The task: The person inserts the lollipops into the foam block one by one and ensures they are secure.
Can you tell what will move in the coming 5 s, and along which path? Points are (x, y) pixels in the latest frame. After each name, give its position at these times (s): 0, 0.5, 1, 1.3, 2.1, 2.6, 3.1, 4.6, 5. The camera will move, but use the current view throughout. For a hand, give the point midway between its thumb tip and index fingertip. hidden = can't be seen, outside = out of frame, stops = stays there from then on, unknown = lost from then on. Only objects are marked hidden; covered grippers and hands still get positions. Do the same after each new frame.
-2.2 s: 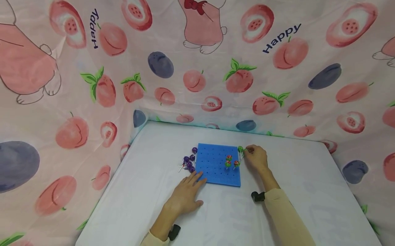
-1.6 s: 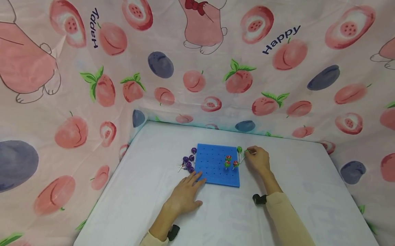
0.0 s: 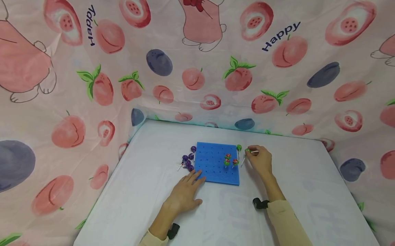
green and red lollipop: (248, 150) (247, 151) (247, 153) (247, 154) (245, 157) (243, 159) (240, 161) (235, 167) (235, 168)
right hand: (247, 150) (248, 150) (248, 152) (247, 153) (246, 158) (244, 160) (241, 162) (236, 168) (235, 169)

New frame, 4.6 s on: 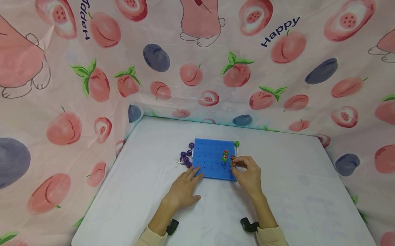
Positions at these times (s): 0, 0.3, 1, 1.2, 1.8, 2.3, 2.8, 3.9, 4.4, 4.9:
right hand: (234, 165) (234, 165) (234, 166) (234, 166) (238, 160) (239, 157) (239, 154) (241, 149) (241, 146) (240, 146)

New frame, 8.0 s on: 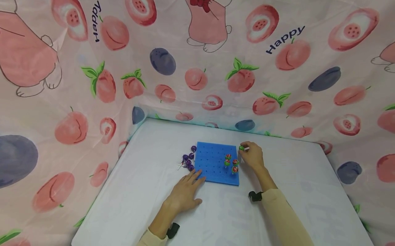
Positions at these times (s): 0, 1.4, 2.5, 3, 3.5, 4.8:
green and red lollipop: (242, 148) (243, 148) (242, 150) (241, 151) (239, 152) (231, 159)
right hand: (241, 148) (243, 148) (242, 150) (241, 151) (239, 152) (232, 161)

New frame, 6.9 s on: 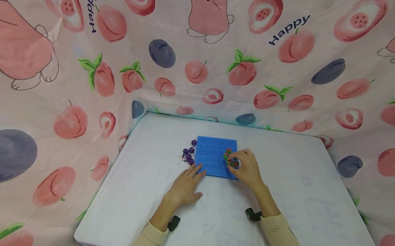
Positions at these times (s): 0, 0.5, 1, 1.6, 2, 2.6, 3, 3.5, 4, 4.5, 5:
right hand: (229, 164) (229, 164) (233, 161) (235, 164) (236, 168) stops

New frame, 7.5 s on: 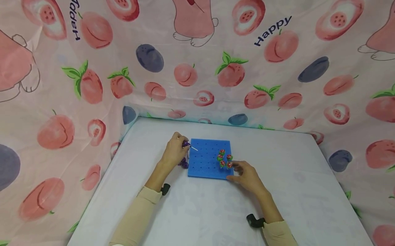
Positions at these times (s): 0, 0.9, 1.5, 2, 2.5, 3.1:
purple lollipop: (185, 143) (188, 142) (193, 145) (194, 147) (194, 147) (196, 151)
left hand: (190, 143) (193, 143) (197, 146) (198, 148) (198, 148) (199, 151)

